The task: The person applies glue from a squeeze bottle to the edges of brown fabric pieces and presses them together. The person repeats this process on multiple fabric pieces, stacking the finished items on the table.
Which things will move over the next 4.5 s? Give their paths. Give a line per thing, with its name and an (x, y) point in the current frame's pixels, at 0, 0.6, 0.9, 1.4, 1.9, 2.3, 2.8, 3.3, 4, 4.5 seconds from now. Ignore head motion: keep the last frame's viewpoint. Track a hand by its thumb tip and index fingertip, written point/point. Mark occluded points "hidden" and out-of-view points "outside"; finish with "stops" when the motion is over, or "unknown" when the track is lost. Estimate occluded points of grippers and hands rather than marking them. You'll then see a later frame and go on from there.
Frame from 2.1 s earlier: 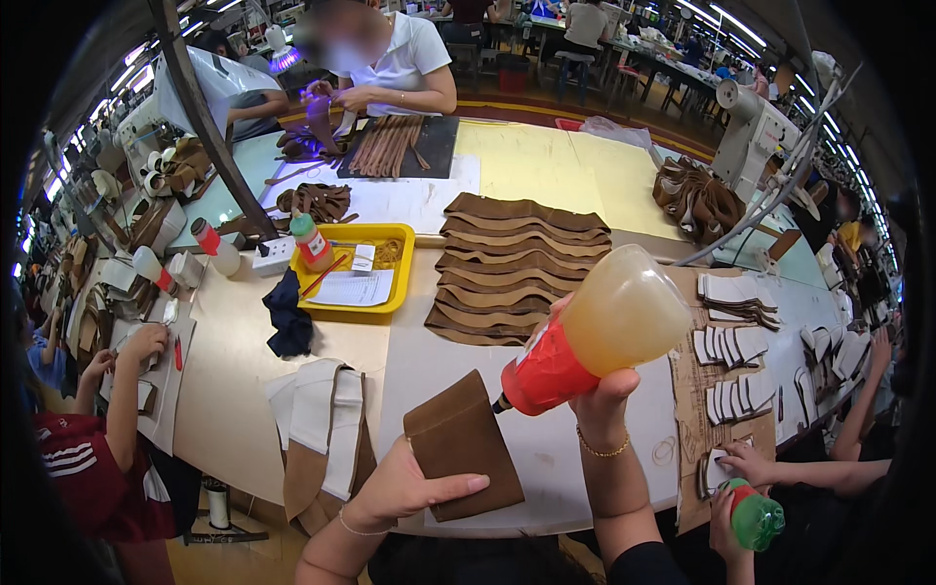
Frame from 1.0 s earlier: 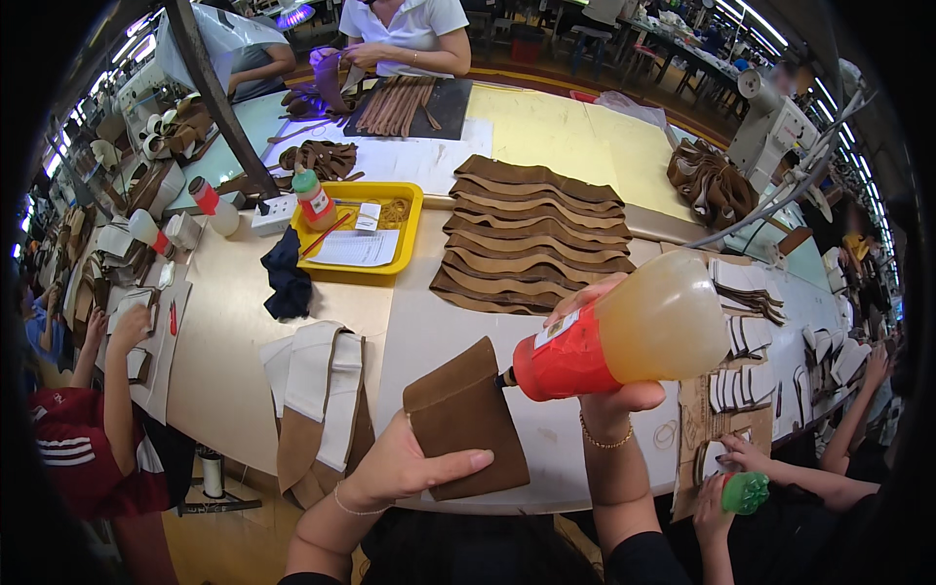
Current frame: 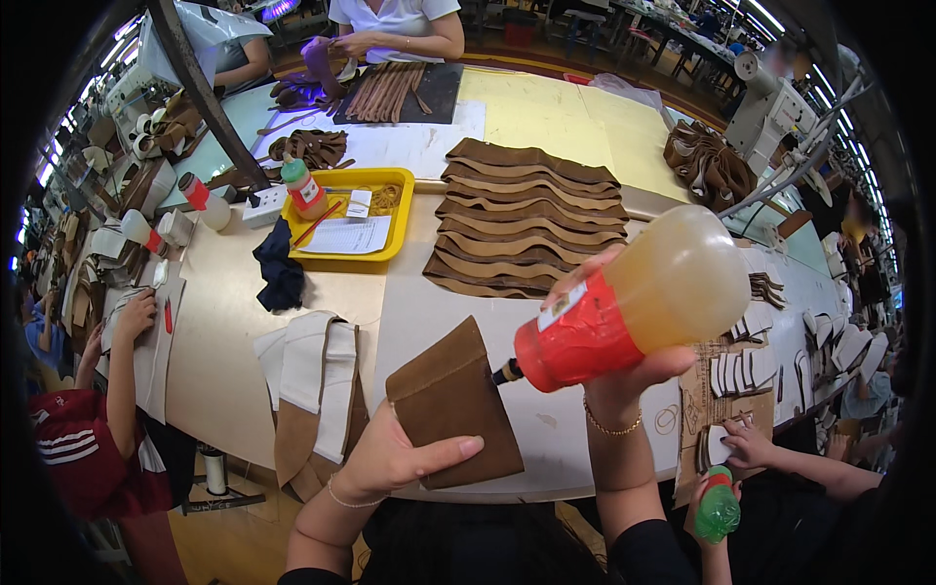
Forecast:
glue squeeze bottle with red tape: (629, 304) (655, 302) (624, 243) (587, 274) (601, 339) (642, 270) (586, 303) (591, 341) (624, 241) (613, 248)
brown fabric piece with white lining: (453, 404) (436, 404) (432, 393) (425, 403) (424, 404) (425, 388) (419, 405) (415, 399) (410, 403) (411, 406)
left hand: (480, 441)/(475, 373) (462, 443)/(450, 365) (468, 461)/(449, 352) (456, 466)/(446, 357) (448, 454)/(437, 355) (462, 450)/(449, 368) (451, 467)/(445, 374) (440, 454)/(439, 368) (444, 469)/(436, 376) (440, 471)/(434, 375)
right hand: (703, 372)/(598, 259) (752, 331)/(618, 260) (723, 288)/(604, 173) (631, 343)/(548, 199) (665, 400)/(556, 288) (732, 316)/(616, 201) (632, 365)/(551, 238) (659, 414)/(546, 297) (709, 296)/(607, 170) (684, 322)/(583, 183)

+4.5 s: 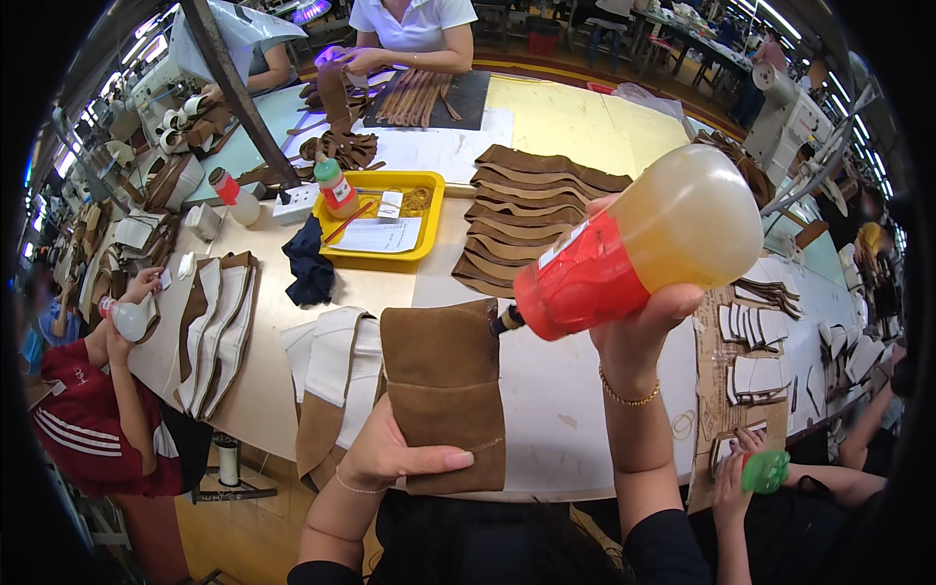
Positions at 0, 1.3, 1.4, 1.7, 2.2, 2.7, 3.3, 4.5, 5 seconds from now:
glue squeeze bottle with red tape: (638, 246) (647, 346) (651, 344) (639, 333) (664, 303) (620, 242) (622, 363) (627, 390) (670, 312)
left hand: (468, 458)/(466, 366) (471, 466)/(474, 372) (471, 466)/(474, 372) (466, 456)/(469, 366) (454, 425)/(448, 347) (477, 463)/(468, 366) (475, 459)/(469, 370) (476, 465)/(473, 374) (483, 460)/(462, 367)
right hand: (700, 309)/(610, 188) (717, 417)/(602, 281) (720, 423)/(601, 284) (712, 408)/(590, 285) (746, 334)/(634, 258) (683, 270)/(605, 184) (687, 429)/(570, 321) (688, 475)/(571, 352) (755, 371)/(642, 247)

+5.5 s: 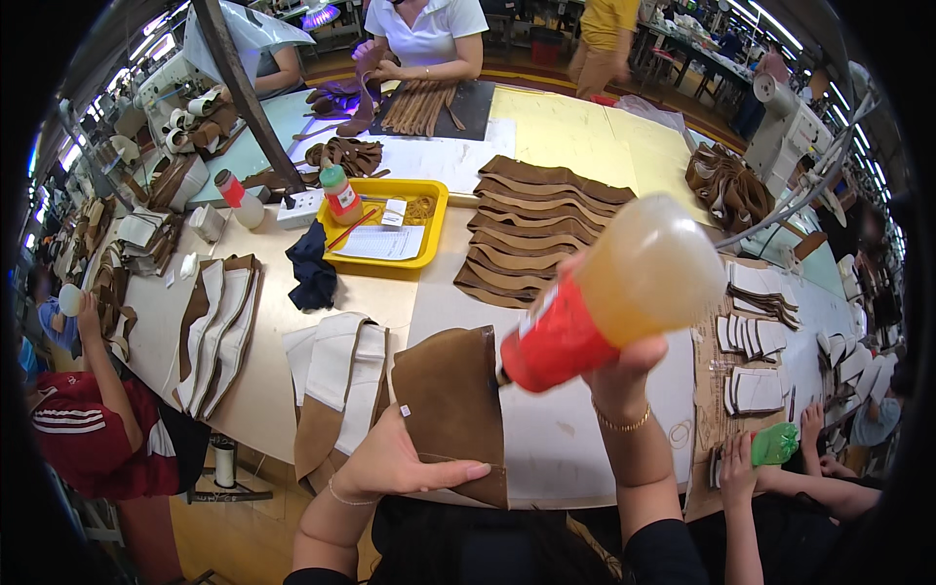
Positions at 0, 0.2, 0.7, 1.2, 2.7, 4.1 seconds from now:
glue squeeze bottle with red tape: (608, 297) (620, 316) (611, 347) (630, 361) (661, 379) (661, 379)
brown fabric piece with white lining: (449, 412) (452, 412) (451, 411) (449, 413) (490, 379) (523, 170)
left hand: (485, 471)/(471, 383) (486, 471)/(475, 386) (484, 473)/(474, 388) (480, 472)/(472, 384) (418, 394)/(477, 313) (414, 139)/(413, 121)
right hand: (650, 352)/(581, 248) (689, 372)/(581, 275) (672, 422)/(564, 313) (691, 446)/(572, 320) (638, 398)/(604, 372) (664, 185)/(656, 174)

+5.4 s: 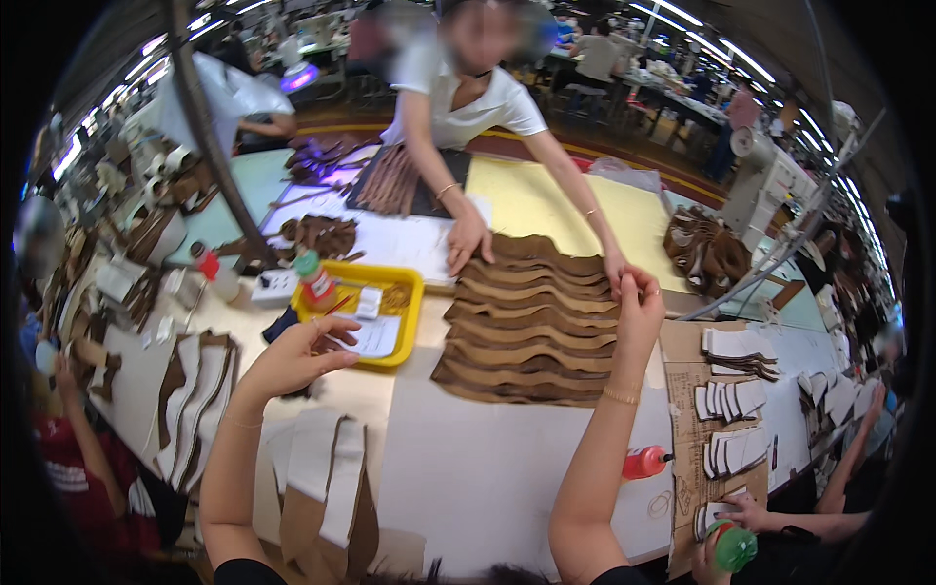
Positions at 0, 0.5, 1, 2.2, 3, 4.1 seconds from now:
brown fabric loop with white lining: (307, 480) (307, 480) (326, 475) (419, 519) (423, 501) (431, 496)
brown fabric loop with white lining: (345, 487) (345, 487) (357, 491) (420, 546) (431, 542) (440, 525)
left hand: (353, 361)/(356, 332) (302, 455)/(295, 441) (338, 444)/(329, 434) (351, 471)/(343, 458) (356, 467)/(366, 457) (346, 414)/(342, 402)
right hand: (627, 275)/(625, 270) (444, 473)/(440, 463) (371, 450)/(370, 439) (487, 510)/(491, 499) (484, 487)/(477, 478) (515, 517)/(518, 510)

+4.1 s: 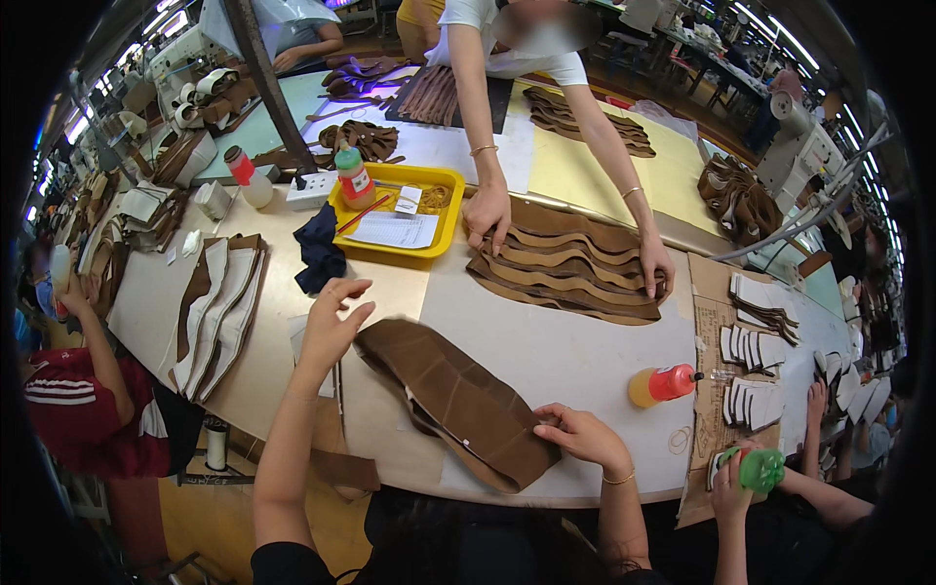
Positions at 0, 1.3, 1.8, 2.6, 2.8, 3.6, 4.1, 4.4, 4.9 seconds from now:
glue squeeze bottle with red tape: (661, 385) (661, 385) (661, 385) (586, 366) (565, 376) (700, 310) (681, 255) (676, 250) (669, 260)
brown fabric loop with white lining: (453, 398) (334, 347) (472, 216) (493, 326) (490, 352) (519, 368) (524, 386) stops
brown fabric loop with white lining: (465, 421) (498, 322) stops
left hand: (372, 305)/(368, 294) (252, 389)/(299, 301) (468, 288)/(428, 158) (484, 315)/(488, 295) (475, 323)/(489, 310) (541, 425)/(542, 366) (544, 452)/(550, 393) (545, 457)/(551, 395) (544, 459)/(551, 403)
right hand: (538, 427)/(540, 422) (645, 398)/(606, 391) (697, 407)/(661, 373) (619, 356)/(569, 374) (596, 367)/(546, 388) (716, 356)/(678, 279) (703, 294)/(663, 231) (679, 291)/(654, 226) (657, 303)/(650, 233)

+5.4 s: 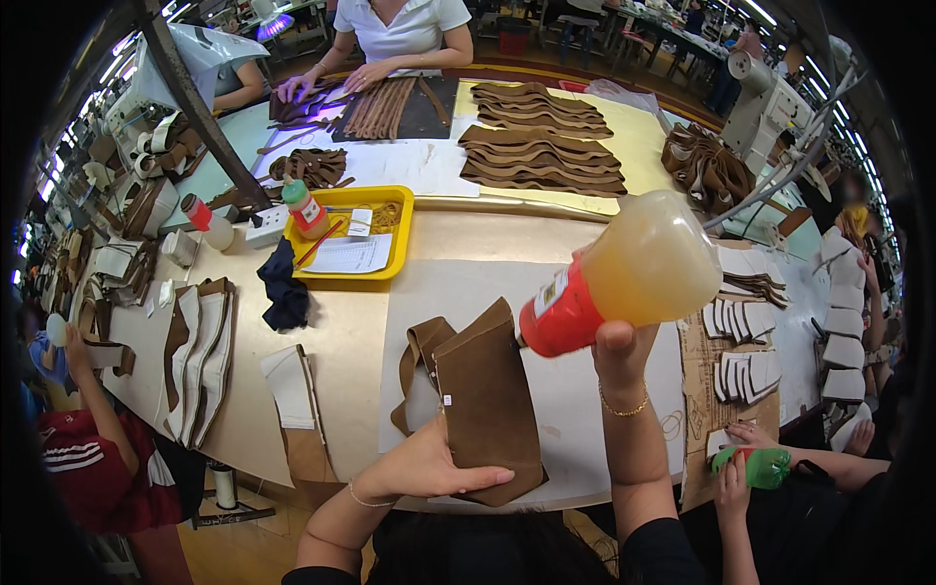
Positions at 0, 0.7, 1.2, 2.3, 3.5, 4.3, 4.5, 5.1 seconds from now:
glue squeeze bottle with red tape: (620, 275) (621, 296) (629, 349) (617, 393) (639, 370) (609, 283) (603, 317) (634, 351)
brown fabric loop with white lining: (488, 404) (486, 402) (473, 397) (458, 400) (456, 392) (454, 402) stops
left hand: (511, 475)/(511, 416) (510, 479)/(511, 417) (503, 471)/(504, 410) (492, 477)/(492, 418) (477, 446)/(472, 390) (471, 474)/(483, 391) (470, 473)/(482, 390) (449, 438)/(458, 374)
right hand: (612, 342)/(600, 239) (606, 367)/(593, 259) (652, 398)/(590, 313) (631, 459)/(563, 360) (700, 410)/(582, 350) (605, 358)/(571, 243) (604, 391)/(561, 284) (681, 402)/(581, 320)

